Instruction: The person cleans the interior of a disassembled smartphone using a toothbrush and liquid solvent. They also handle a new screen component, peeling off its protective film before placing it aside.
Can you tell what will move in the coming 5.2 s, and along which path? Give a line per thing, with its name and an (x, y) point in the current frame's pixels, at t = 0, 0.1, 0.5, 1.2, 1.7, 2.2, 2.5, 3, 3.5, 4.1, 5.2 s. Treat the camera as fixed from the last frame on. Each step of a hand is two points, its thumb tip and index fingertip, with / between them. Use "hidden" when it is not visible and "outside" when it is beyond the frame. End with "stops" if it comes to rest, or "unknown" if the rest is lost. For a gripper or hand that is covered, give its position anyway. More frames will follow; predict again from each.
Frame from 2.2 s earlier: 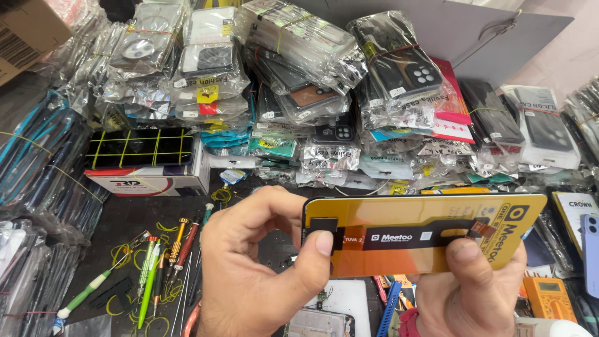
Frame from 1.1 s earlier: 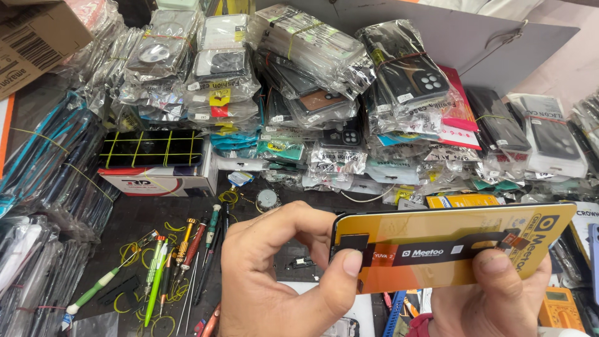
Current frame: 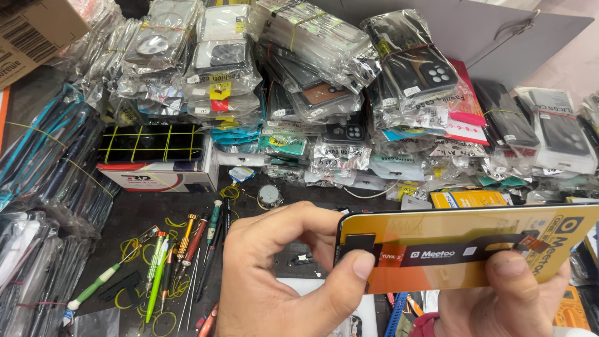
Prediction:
yellow-backed replacement phone screen: (466, 250) (457, 250) (444, 250) (469, 247) (465, 242) (464, 242) (457, 235) (440, 223) (447, 230) (447, 253) (400, 229)
left hand: (367, 260)/(361, 239) (376, 265)/(368, 241) (372, 254)/(357, 233) (364, 277)/(370, 237) (367, 279)/(369, 232) (367, 278)/(366, 231) (367, 271)/(365, 217) (368, 263)/(363, 207) (369, 261)/(362, 224) (397, 268)/(390, 216) (387, 233)/(376, 204)
right hand: (499, 251)/(513, 204) (498, 253)/(504, 206) (500, 263)/(504, 199) (513, 241)/(526, 190) (504, 238)/(523, 190) (504, 238)/(523, 183) (510, 246)/(504, 197) (547, 237)/(493, 186) (522, 227)/(509, 181) (469, 242)/(449, 235) (547, 176)/(531, 168)

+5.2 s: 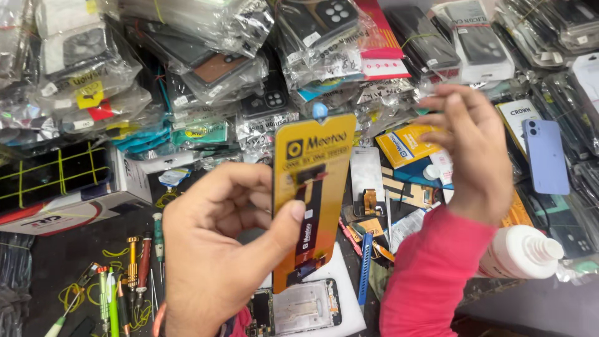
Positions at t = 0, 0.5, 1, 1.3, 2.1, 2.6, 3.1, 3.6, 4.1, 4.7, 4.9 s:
yellow-backed replacement phone screen: (311, 198) (267, 186) (258, 208) (258, 250) (308, 330) outside (374, 273) (350, 277) (336, 310) outside outside
yellow Meetoo packaging sleeve: (408, 143) (412, 143) (441, 131) (408, 145) (280, 299) (259, 315) outside outside outside outside outside
left hand: (298, 206)/(282, 179) (244, 194)/(242, 141) (213, 185)/(241, 147) (215, 224)/(250, 187) (290, 323)/(300, 311) (262, 322)/(215, 285) outside outside/(319, 316) outside/(330, 324) outside outside/(316, 331)
right hand: (453, 100)/(442, 95) (416, 143)/(460, 148) (461, 117)/(457, 98) (425, 164)/(422, 139) outside outside (365, 327)/(361, 268) (334, 321)/(327, 290) outside/(316, 322) outside outside/(328, 313)

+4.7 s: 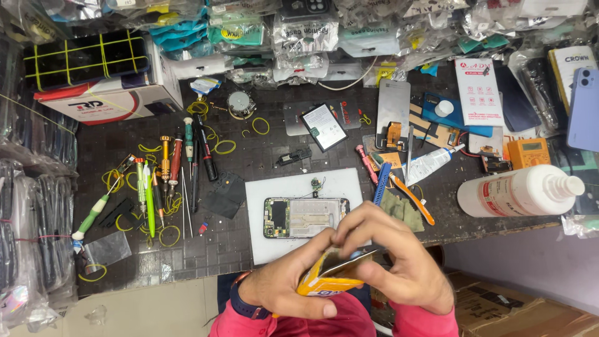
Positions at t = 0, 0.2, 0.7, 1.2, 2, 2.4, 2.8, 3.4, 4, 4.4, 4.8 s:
yellow-backed replacement phone screen: (348, 262) (325, 246) hidden hidden hidden hidden hidden hidden hidden hidden hidden
yellow Meetoo packaging sleeve: (323, 279) (314, 276) (460, 111) outside hidden hidden hidden hidden hidden hidden hidden
small green circuit board on a wire: (315, 184) (315, 184) (315, 184) (315, 184) (315, 184) (315, 184) (318, 197) (348, 228) (348, 233) (350, 228) (353, 216)
left hand: (332, 311)/(356, 246) (320, 291)/(344, 232) (300, 220)/(297, 198) (255, 211)/(256, 205) (267, 216)/(262, 209) (265, 218)/(262, 212) (266, 218)/(264, 212) (269, 218)/(270, 212) (272, 214)/(273, 210) (272, 212)/(273, 208) (272, 209)/(273, 206)
right hand: (359, 275)/(348, 252) (362, 285)/(356, 220) (459, 180)/(459, 160) outside (362, 179)/(362, 155) (328, 195)/(328, 188) (327, 201)/(331, 192) (348, 222)/(348, 213) (351, 241)/(362, 221) (351, 239)/(360, 228) (356, 223)/(364, 215)

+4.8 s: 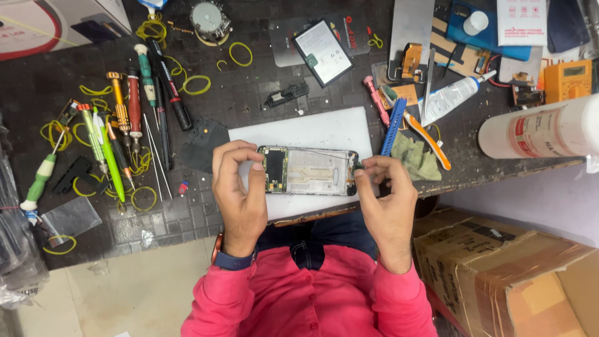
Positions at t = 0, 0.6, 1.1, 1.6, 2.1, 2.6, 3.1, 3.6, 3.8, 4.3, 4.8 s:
disassembled smartphone frame: (308, 171) (307, 170) (305, 167) (300, 173) (316, 162) stops
small green circuit board on a wire: (358, 169) (359, 161) (361, 135) stops
orange and white toothbrush: (420, 132) (420, 132) (420, 132) (420, 132) (420, 132) (429, 128) (350, 202) (328, 200) (329, 202) (327, 200) (358, 129)
left hand: (258, 165)/(259, 161) (258, 162)/(258, 159) (248, 160)/(250, 156) stops
right hand: (359, 174)/(368, 164) (369, 166)/(372, 159) (359, 176)/(368, 163) (317, 208)/(326, 153) (358, 174)/(354, 143) (440, 147)/(446, 144) (378, 224)/(370, 200) (352, 233)/(344, 212) (353, 233)/(345, 214) (351, 231)/(344, 218) (378, 165)/(391, 137)

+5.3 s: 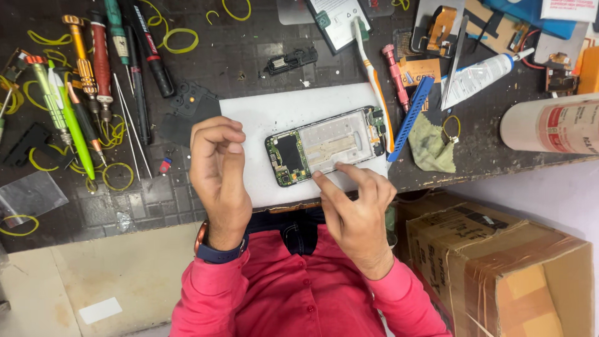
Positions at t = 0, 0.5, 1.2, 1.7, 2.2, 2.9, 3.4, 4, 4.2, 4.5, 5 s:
small black plastic speaker module: (291, 61) (291, 61) (291, 61) (291, 61) (291, 61) (291, 61) (293, 65) (317, 66) (303, 83) (304, 90) (320, 84)
left hand: (238, 143)/(240, 139) (238, 145)/(239, 139) (239, 144)/(242, 140) (240, 146)/(242, 141) (243, 150)/(245, 146) (246, 147)/(248, 143) (245, 146)/(245, 143) (252, 149)/(243, 132) (296, 114)/(255, 73) (302, 85)/(289, 74) (270, 73)/(268, 66)
right hand: (326, 196)/(317, 174) (324, 195)/(309, 177) (323, 197)/(310, 177) (323, 202)/(310, 179) (321, 202)/(309, 183) (320, 191)/(317, 174) (310, 82)/(303, 54) (337, 76)/(335, 71) (328, 88)/(323, 82) (325, 90)/(320, 86) (341, 87)/(336, 82)

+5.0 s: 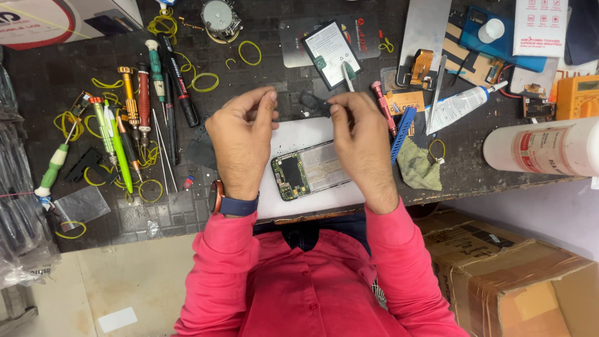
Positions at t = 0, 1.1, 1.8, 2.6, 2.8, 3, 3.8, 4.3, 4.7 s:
small black plastic speaker module: (316, 103) (307, 115) (332, 127) (310, 166) (321, 163) (334, 170) (329, 172) (308, 180) (299, 177)
left hand: (274, 95)/(273, 89) (300, 113)/(294, 106) (304, 122)/(299, 100) (305, 161)/(305, 150) (318, 162)/(312, 147) (331, 170)/(327, 146) (328, 179)/(324, 156) (307, 175)/(304, 163) (290, 173)/(289, 162)
right hand: (336, 106)/(332, 101) (328, 111)/(325, 105) (349, 130)/(337, 126) (362, 167)/(367, 156) (369, 162)/(373, 155) (352, 163)/(358, 153) (346, 160)/(347, 155) (301, 102)/(316, 93) (388, 154)/(407, 144)

